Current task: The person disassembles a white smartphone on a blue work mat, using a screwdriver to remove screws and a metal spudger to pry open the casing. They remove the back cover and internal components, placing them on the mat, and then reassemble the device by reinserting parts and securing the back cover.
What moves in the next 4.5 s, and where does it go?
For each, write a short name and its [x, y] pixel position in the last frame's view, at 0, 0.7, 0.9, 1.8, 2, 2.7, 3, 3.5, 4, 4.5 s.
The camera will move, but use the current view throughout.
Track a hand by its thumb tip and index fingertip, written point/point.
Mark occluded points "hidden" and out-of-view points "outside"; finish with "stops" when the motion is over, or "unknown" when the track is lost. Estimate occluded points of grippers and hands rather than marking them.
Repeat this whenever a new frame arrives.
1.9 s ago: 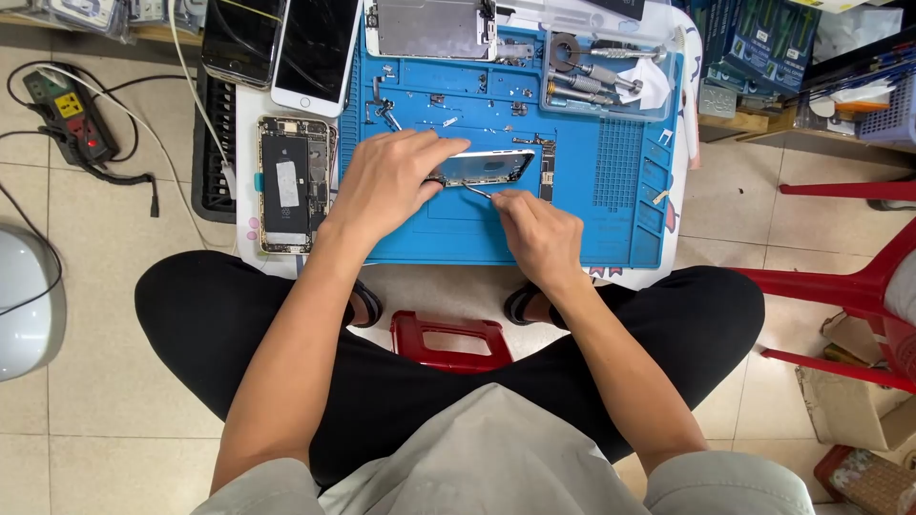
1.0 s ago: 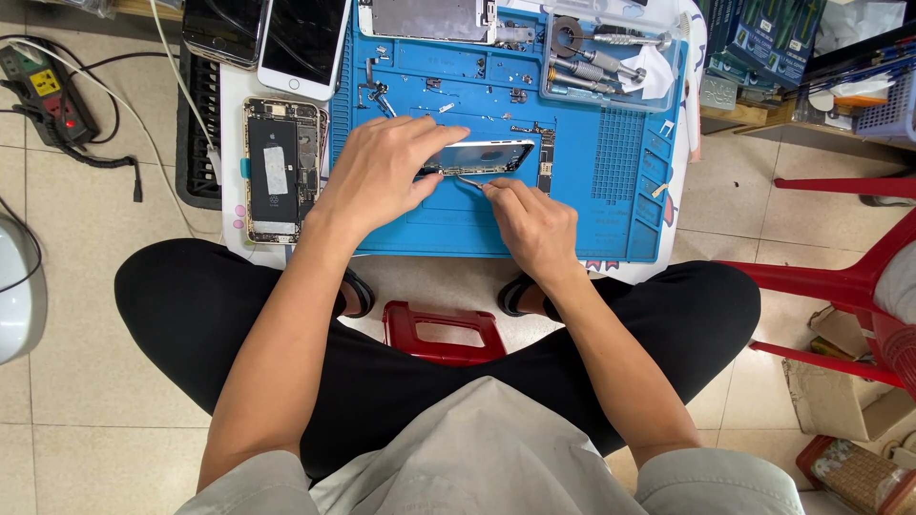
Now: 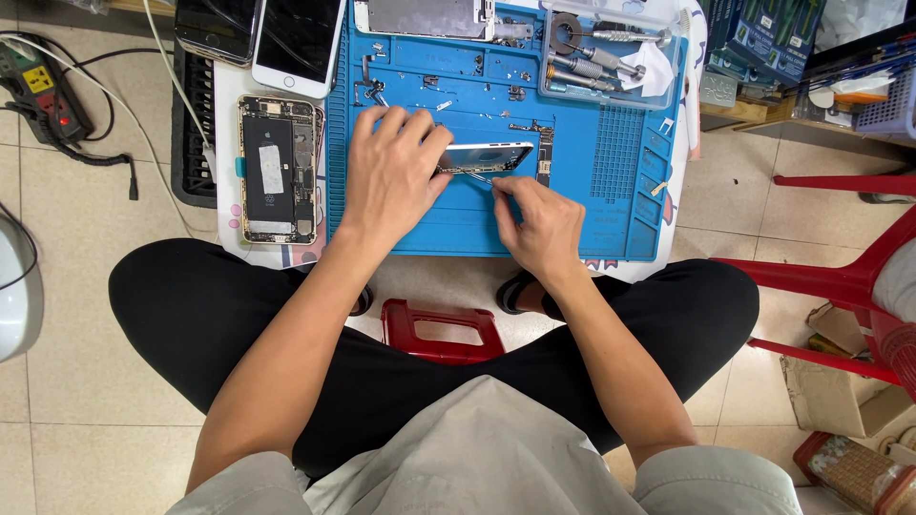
white phone back housing: [475, 159] [476, 159] [477, 160] [477, 164] [476, 159] [451, 161] stops
curved metal tweezers: [494, 183] [498, 185] [540, 184] [522, 199] [547, 187] [443, 24] stops
left hand: [446, 172]/[442, 145] [446, 170]/[446, 146] [441, 176]/[447, 153] [467, 173]/[458, 160] [463, 140]/[460, 156] [458, 133]/[462, 130] stops
right hand: [499, 188]/[494, 186] [499, 189]/[496, 185] [531, 180]/[534, 186] [504, 199]/[499, 189] [514, 189]/[513, 185] [412, 30]/[420, 39] stops

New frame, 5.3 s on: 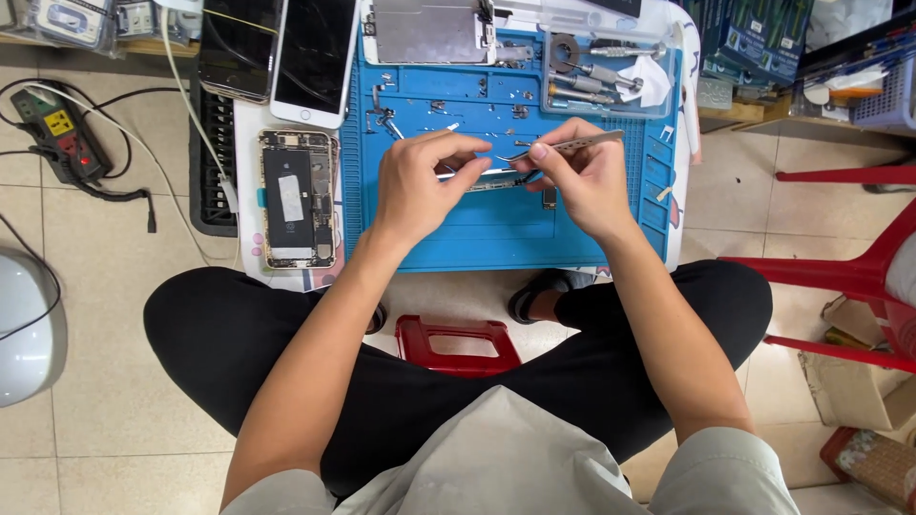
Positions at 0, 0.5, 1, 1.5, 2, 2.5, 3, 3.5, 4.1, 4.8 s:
curved metal tweezers: [565, 146] [563, 144] [566, 158] [545, 198] [542, 199] [544, 197] [568, 209] [526, 208] [517, 208] [516, 207]
left hand: [479, 158]/[490, 147] [484, 163]/[498, 162] [482, 160]/[492, 160] [484, 162]/[488, 160] [482, 161]/[488, 161] [486, 161]/[491, 157] [487, 173]/[486, 162] [457, 199]/[470, 172] stops
right hand: [529, 148]/[529, 151] [527, 150]/[526, 153] [533, 159]/[539, 154] [521, 185]/[518, 190] [520, 184]/[515, 192] [516, 177]/[511, 185] [531, 201]/[535, 199] [498, 197]/[498, 197] stops

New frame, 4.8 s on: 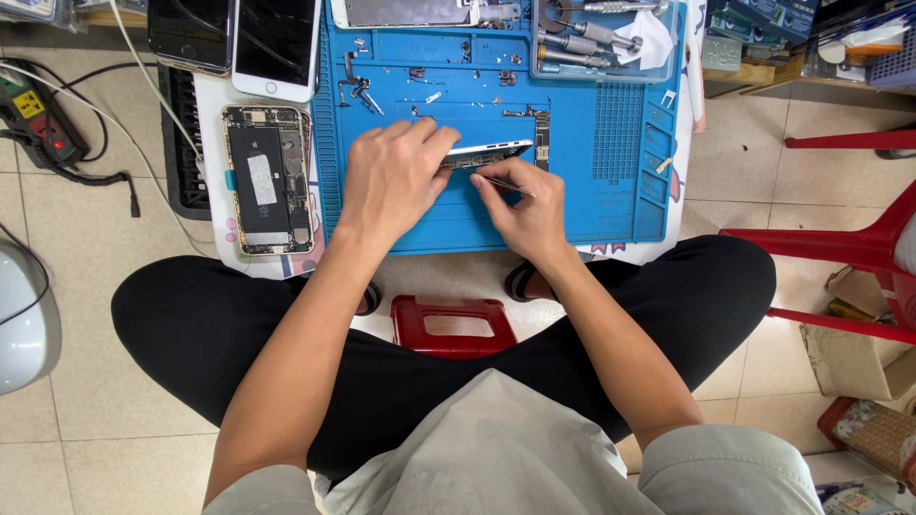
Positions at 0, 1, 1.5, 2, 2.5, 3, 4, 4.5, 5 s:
curved metal tweezers: [502, 185] [504, 185] [576, 195] [639, 149] [624, 156] stops
silver precision screwdriver: [607, 36] [607, 36] [607, 36] [607, 36] [607, 36] [607, 36] [527, 150] [499, 156] [496, 155]
right hand: [477, 174]/[476, 174] [479, 173]/[477, 175] [522, 177]/[526, 177] [640, 152]/[634, 137] [624, 167]/[631, 152] [622, 44]/[625, 33] [511, 149]/[512, 151] [487, 152]/[492, 156] [483, 151]/[486, 155]

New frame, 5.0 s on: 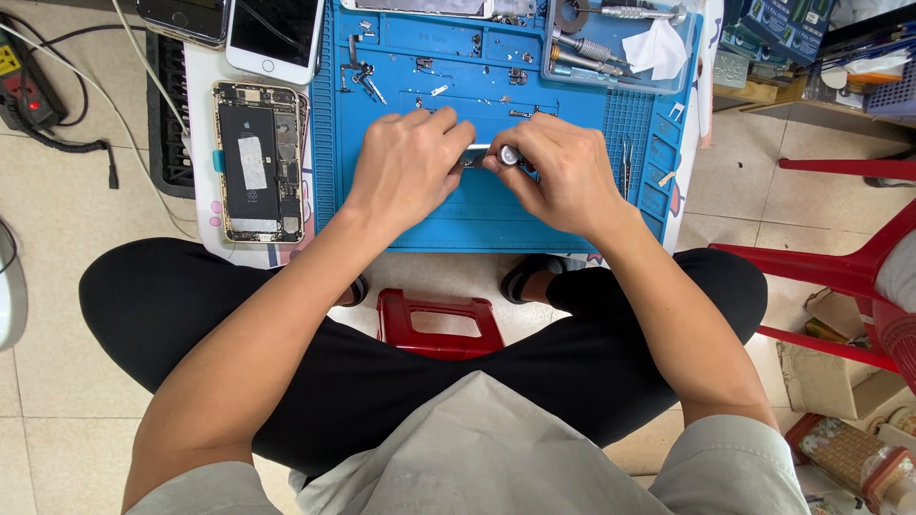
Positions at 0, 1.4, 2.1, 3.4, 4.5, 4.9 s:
silver precision screwdriver: [505, 156] [501, 156] [488, 160] [472, 126] stops
left hand: [453, 158]/[464, 144] [451, 158]/[460, 147] [452, 159]/[456, 150] [449, 158]/[439, 116] [451, 158]/[439, 134] [451, 158]/[441, 133]
right hand: [492, 151]/[495, 155] [490, 151]/[493, 155] [475, 155]/[483, 158] [481, 123]/[471, 104] [481, 113]/[454, 95] [476, 117]/[456, 93]

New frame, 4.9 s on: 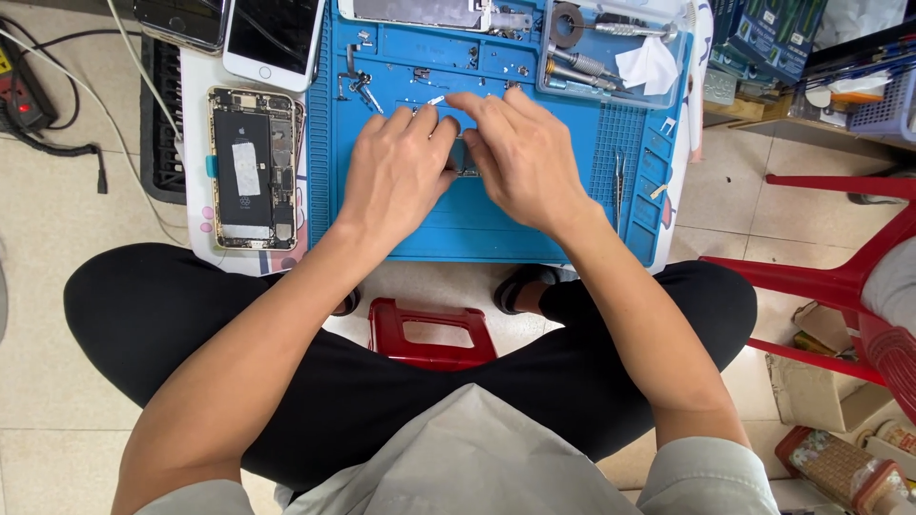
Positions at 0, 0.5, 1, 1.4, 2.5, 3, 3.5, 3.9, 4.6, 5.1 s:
white phone back housing: [464, 157] [464, 159] [482, 154] [479, 155] [487, 169] [488, 171] [486, 174] [489, 176] [479, 175] [480, 174]
curved metal tweezers: [618, 189] [618, 189] [618, 189] [618, 189] [626, 203] [537, 222] [487, 199] [486, 192] [569, 242] [637, 133]
silver precision screwdriver: [468, 134] [468, 137] [674, 85] [665, 75] [622, 62] stops
left hand: [447, 168]/[437, 143] [441, 163]/[439, 139] [441, 163]/[445, 143] [437, 162]/[445, 149] [434, 186]/[469, 132] [431, 179]/[467, 149] [437, 159]/[467, 154] [437, 161]/[466, 158] [422, 169]/[463, 155] [422, 176]/[463, 163]
right hand: [473, 128]/[453, 104] [471, 124]/[453, 110] [671, 62]/[655, 59] [644, 67]/[646, 51] [620, 179]/[629, 182] [513, 213]/[516, 195] [485, 197]/[482, 191] [488, 194]/[482, 196] [552, 243]/[538, 234] [566, 124]/[567, 111]

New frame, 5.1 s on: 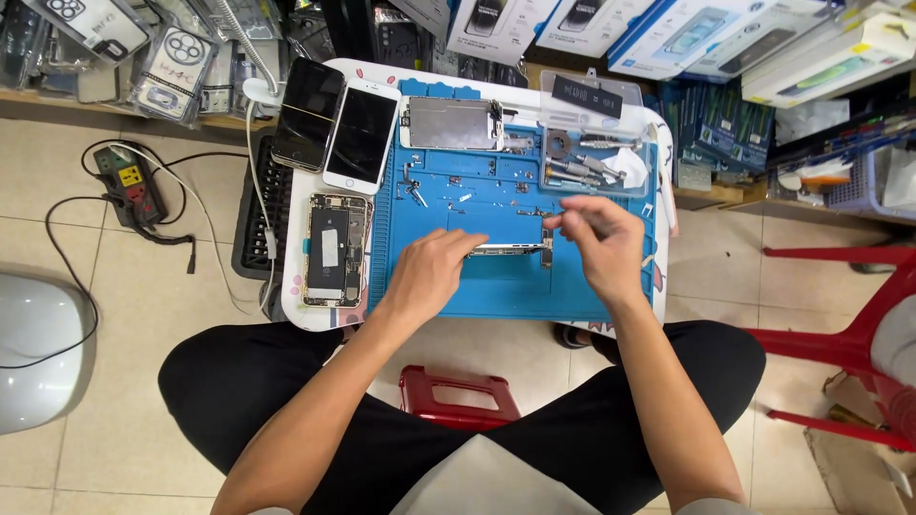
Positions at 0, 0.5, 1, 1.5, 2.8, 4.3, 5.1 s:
curved metal tweezers: [587, 217] [481, 135] [468, 146] [465, 147] [470, 149] [559, 240] [572, 236]
left hand: [455, 251]/[485, 241] [466, 250]/[481, 239] [479, 256]/[482, 245] [479, 254]/[480, 247] [493, 260]/[490, 244] [501, 227]/[504, 228] [502, 228]/[504, 225]
right hand: [557, 213]/[557, 204] [458, 137]/[459, 144] [443, 148]/[445, 150] [443, 150]/[444, 151] [449, 152]/[450, 152] [533, 233]/[528, 229] [545, 229]/[545, 228]

